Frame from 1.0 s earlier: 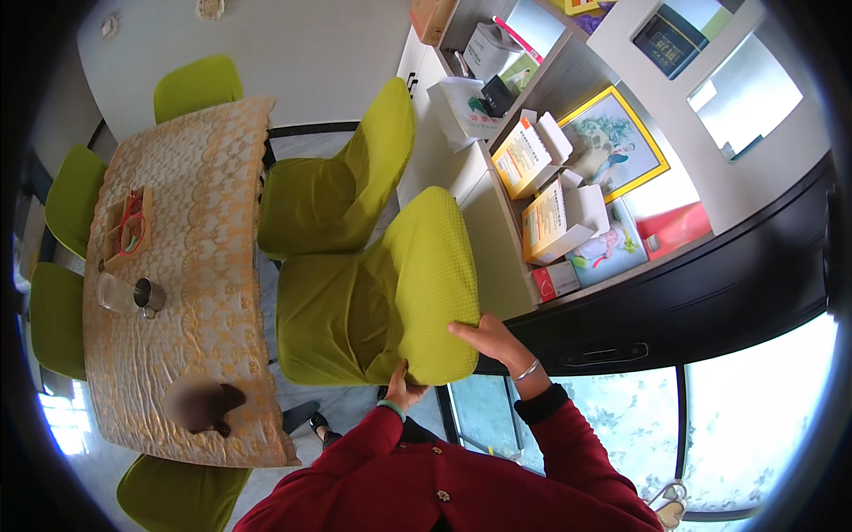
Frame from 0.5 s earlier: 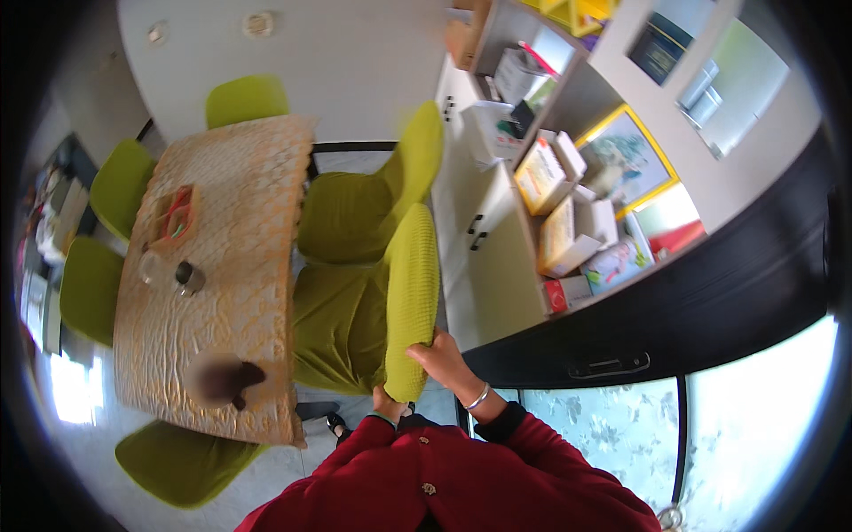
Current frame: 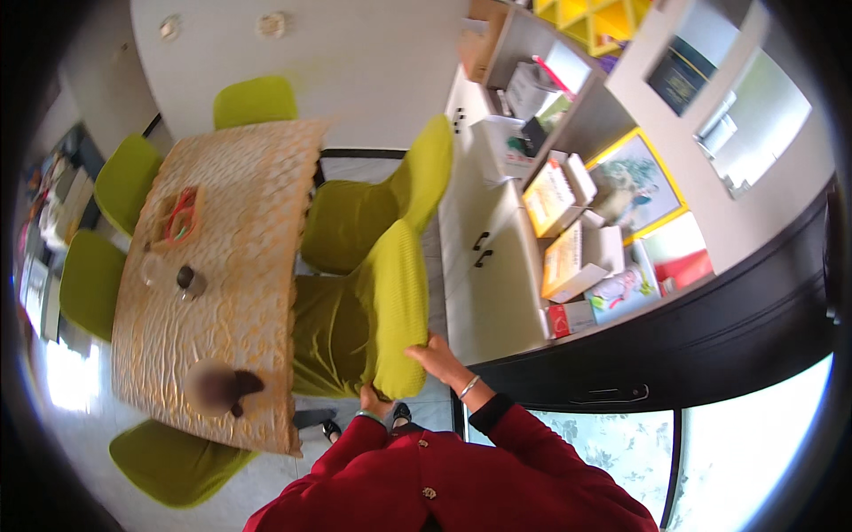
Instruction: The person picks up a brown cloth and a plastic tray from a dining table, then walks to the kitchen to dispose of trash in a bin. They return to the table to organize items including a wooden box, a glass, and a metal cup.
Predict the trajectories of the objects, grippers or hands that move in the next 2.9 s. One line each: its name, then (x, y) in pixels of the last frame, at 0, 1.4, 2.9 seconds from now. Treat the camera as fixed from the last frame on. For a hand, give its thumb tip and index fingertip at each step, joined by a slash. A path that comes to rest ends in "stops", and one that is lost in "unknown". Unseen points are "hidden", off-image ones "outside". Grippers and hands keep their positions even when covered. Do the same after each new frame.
open white and orange carton: (579, 261) (585, 255) (560, 297)
left hand: (370, 377)/(383, 369) (556, 286)/(551, 263) (235, 367)/(210, 353)
right hand: (405, 348)/(402, 340) (564, 305)/(566, 297) (236, 379)/(224, 351)

